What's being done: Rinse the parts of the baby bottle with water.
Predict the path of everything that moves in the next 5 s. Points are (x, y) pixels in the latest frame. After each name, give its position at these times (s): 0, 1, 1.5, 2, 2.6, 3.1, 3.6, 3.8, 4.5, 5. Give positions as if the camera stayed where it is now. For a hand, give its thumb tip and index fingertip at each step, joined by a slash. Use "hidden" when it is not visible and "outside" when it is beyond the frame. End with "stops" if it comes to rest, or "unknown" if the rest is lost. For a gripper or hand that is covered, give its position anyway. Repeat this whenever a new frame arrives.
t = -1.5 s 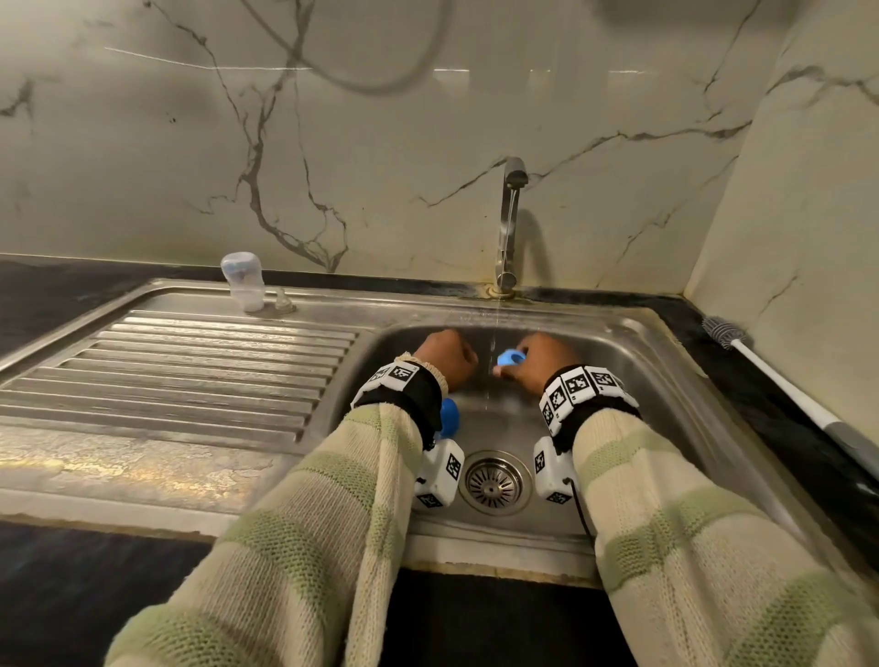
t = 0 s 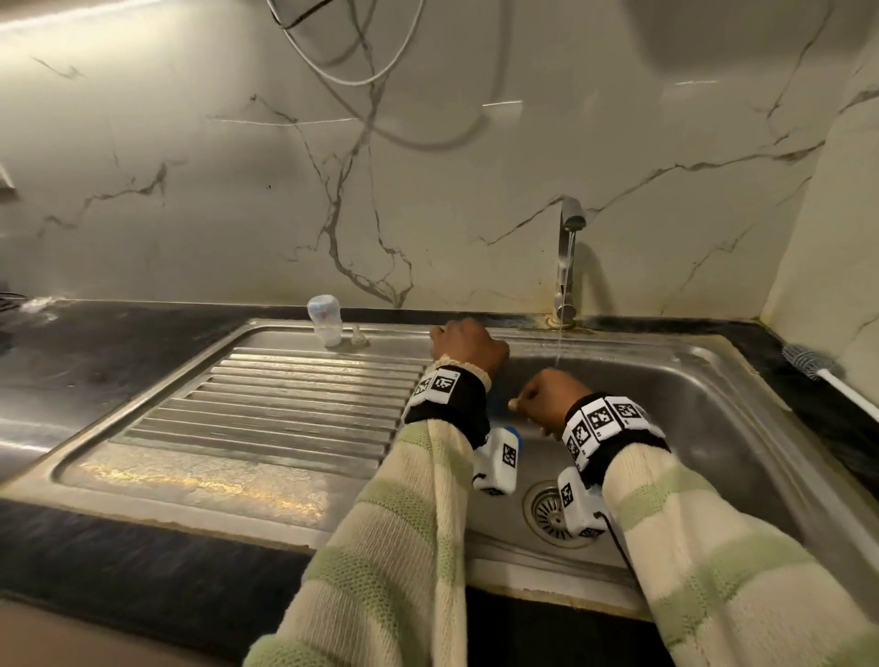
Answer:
blue dome bottle cap: (512, 433) (512, 433) (512, 433) (521, 450) (555, 391) (564, 370) (567, 368) (566, 374) (571, 365) (568, 355)
left hand: (490, 344)/(474, 341) (383, 339)/(374, 334) (442, 312)/(423, 304) (523, 451)/(505, 434) (550, 394)/(541, 373) (549, 353)/(545, 373) (558, 387)/(556, 357) (555, 371)/(551, 358) (554, 384)/(552, 364) (554, 377)/(549, 350)
right hand: (510, 404)/(520, 418) (472, 407)/(485, 418) (515, 407)/(529, 412) (557, 418)/(573, 427) (570, 409)/(580, 412) (557, 375)/(559, 380) (564, 384)/(561, 383) (571, 385)/(563, 381) (551, 372)/(573, 356) (552, 367)/(567, 343)

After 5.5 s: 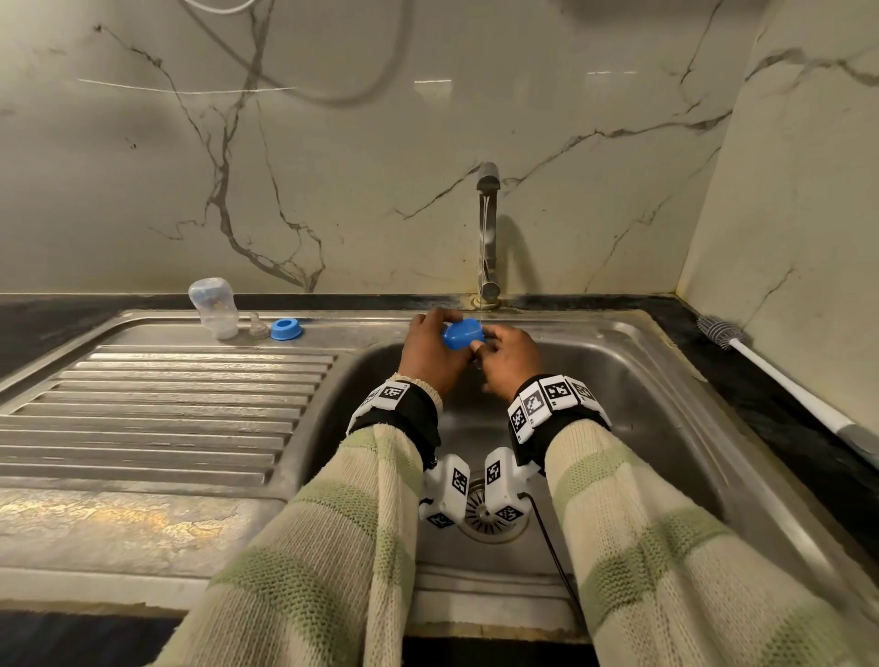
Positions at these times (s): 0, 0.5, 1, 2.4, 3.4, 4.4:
blue dome bottle cap: (463, 333) (474, 349) (487, 324) hidden (444, 359) (323, 333)
left hand: (473, 348)/(457, 319) (456, 342)/(469, 357) (469, 353)/(480, 328) (450, 388)/(435, 375) (443, 362)/(427, 345) (327, 335)/(311, 316)
right hand: (469, 342)/(475, 326) (466, 338)/(488, 331) (486, 344)/(490, 310) (467, 388)/(479, 399) (453, 386)/(464, 393) (402, 398)/(408, 409)

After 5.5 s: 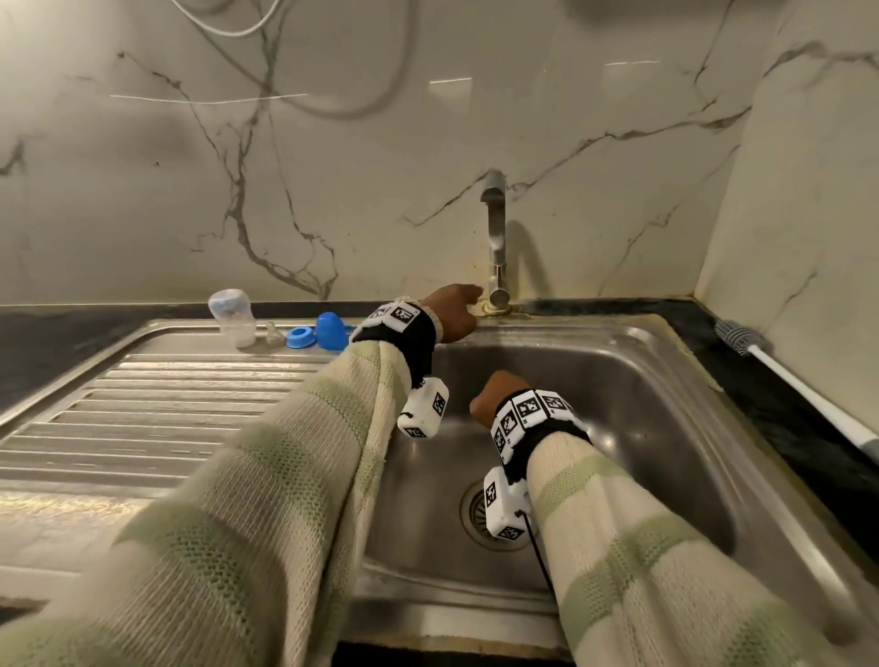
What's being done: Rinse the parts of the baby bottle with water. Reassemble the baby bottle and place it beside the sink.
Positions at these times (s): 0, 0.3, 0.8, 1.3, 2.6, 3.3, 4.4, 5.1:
blue screw ring: (301, 337) (301, 337) (301, 337) (301, 337) (301, 337) hidden hidden (466, 355)
clear silicone nipple: (273, 334) (273, 334) (273, 334) (273, 334) hidden (378, 343) (411, 360) (474, 359)
left hand: (465, 324)/(477, 299) (455, 373)/(448, 376) (453, 410)/(443, 397) (451, 398)/(447, 378) (282, 339)/(281, 334) (376, 343)/(380, 324) (327, 264)/(318, 270) (452, 331)/(470, 353)
right hand: (480, 405)/(489, 409) (498, 383)/(500, 383) (505, 410)/(514, 404) (498, 407)/(510, 374) (402, 394)/(404, 384) (381, 353)/(401, 328) (406, 366)/(413, 364) (473, 352)/(469, 356)

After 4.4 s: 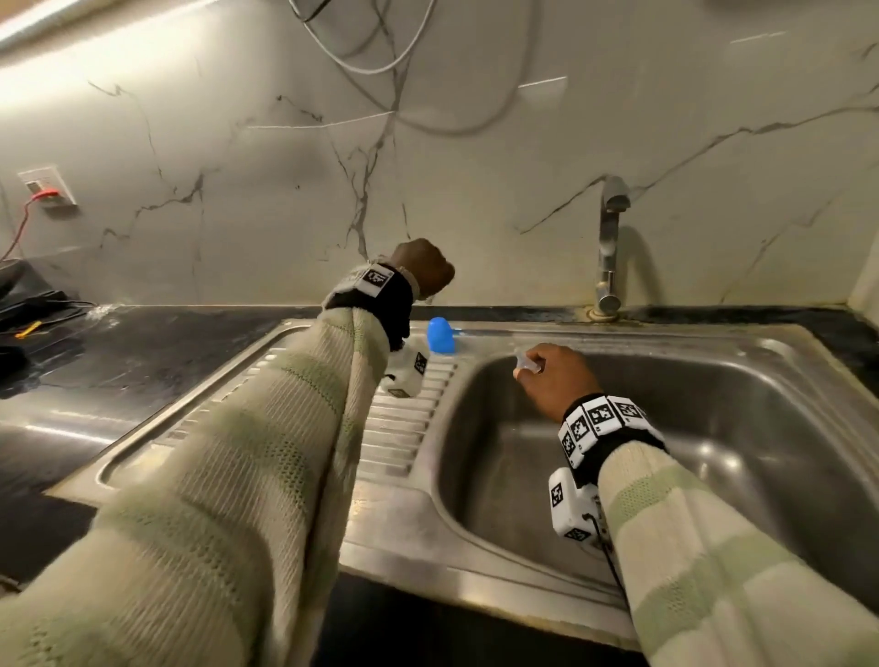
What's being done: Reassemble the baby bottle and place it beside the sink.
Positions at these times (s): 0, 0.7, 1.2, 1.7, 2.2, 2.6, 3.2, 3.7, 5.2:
blue screw ring: hidden (582, 361) (594, 361) (597, 362) (604, 357) (609, 357) (610, 354) (593, 347) (607, 358)
clear silicone nipple: (526, 362) (596, 364) (598, 363) (599, 368) (605, 360) (611, 360) (613, 357) (597, 351) (610, 362)
left hand: (447, 270)/(436, 275) (568, 335)/(584, 357) (577, 336)/(598, 355) (588, 356)/(600, 363) (594, 351)/(604, 353) (606, 352)/(615, 352) (604, 348)/(613, 356) (591, 337)/(603, 340) (616, 357)/(617, 351)
right hand: (520, 367)/(526, 366) (593, 357)/(589, 361) (596, 353)/(604, 355) (604, 349)/(616, 349) (622, 365)/(609, 353) (621, 368)/(604, 350) (603, 364)/(608, 351) (611, 356)/(599, 349) (625, 377)/(610, 364)

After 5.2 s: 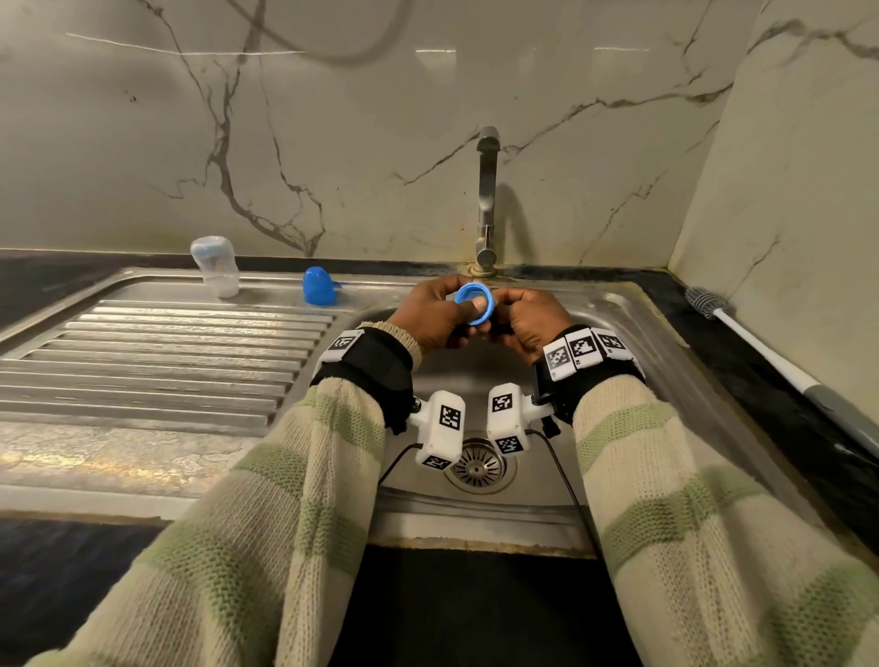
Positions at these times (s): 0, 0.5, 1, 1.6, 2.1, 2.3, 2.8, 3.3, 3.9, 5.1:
clear baby bottle: (216, 265) (216, 265) (216, 265) (216, 265) (216, 265) (216, 265) (216, 265) (241, 254) (287, 233) (439, 319)
blue screw ring: (474, 303) (474, 303) (459, 309) (473, 314) (486, 332) (479, 334) (406, 352) (396, 355) (482, 316) (473, 319)
clear silicone nipple: (475, 304) (475, 304) (461, 308) (465, 301) (477, 322) (480, 317) (407, 335) (397, 340) (489, 305) (492, 318)
left hand: (481, 300)/(483, 295) (478, 294)/(485, 296) (461, 304)/(465, 293) (467, 312)/(463, 290) (443, 298)/(448, 315) (439, 325)/(437, 332) (297, 231)/(284, 232) (231, 263)/(221, 241) (360, 202)/(347, 154) (421, 294)/(424, 318)
right hand: (489, 320)/(477, 308) (491, 316)/(480, 307) (485, 290)/(476, 301) (460, 319)/(467, 300) (470, 339)/(481, 341) (470, 339)/(479, 337) (396, 365)/(402, 347) (385, 367)/(395, 355) (466, 324)/(478, 326) (477, 336)/(474, 303)

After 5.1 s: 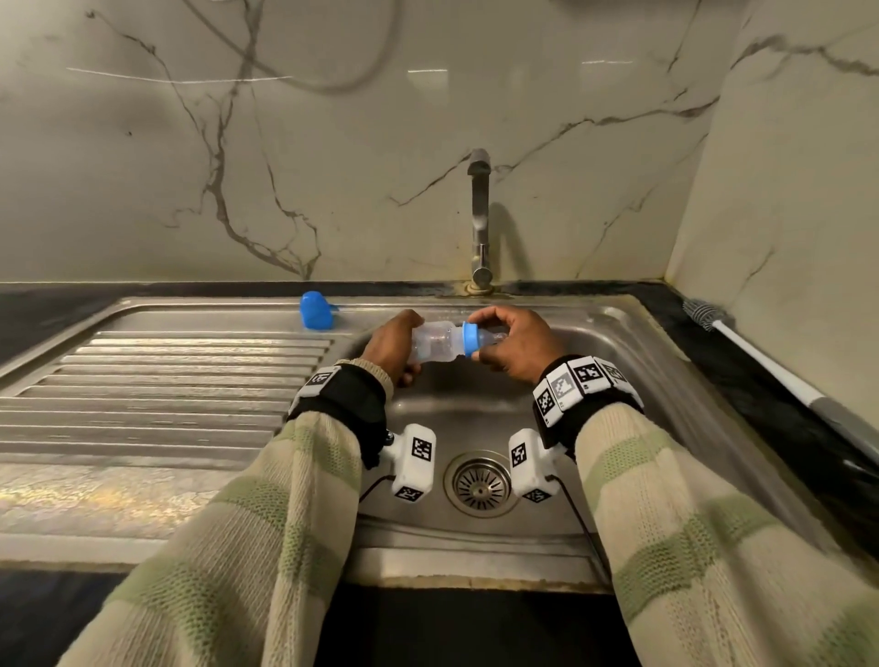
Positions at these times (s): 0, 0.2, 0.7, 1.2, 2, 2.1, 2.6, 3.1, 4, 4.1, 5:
clear baby bottle: (437, 341) (435, 342) (437, 334) (439, 329) (437, 321) (438, 328) (443, 331) (446, 337) (441, 338) (461, 357) (468, 381)
blue screw ring: (471, 340) (471, 341) (472, 337) (473, 337) (472, 335) (477, 336) (479, 337) (479, 342) (461, 322) (478, 324) (452, 350)
clear silicone nipple: (490, 338) (488, 339) (488, 339) (489, 340) hidden hidden hidden hidden hidden (488, 311) (440, 333)
left hand: (417, 317)/(422, 340) (412, 307)/(420, 338) (416, 295)/(427, 317) (416, 299)/(420, 308) (411, 289)/(420, 298) (412, 297)/(422, 295) (422, 308)/(425, 297) (446, 318)/(452, 309) (447, 321)/(414, 323) (466, 328)/(454, 345) (335, 304)/(314, 297)
right hand: (475, 357)/(472, 324) (473, 362)/(467, 327) (470, 352)/(472, 326) (470, 346)/(473, 325) (470, 340)/(472, 323) (474, 341)/(475, 322) (479, 337)/(479, 327) (479, 340)/(474, 334) (468, 336)/(478, 361) (466, 323)/(469, 343) (447, 370)/(458, 348)

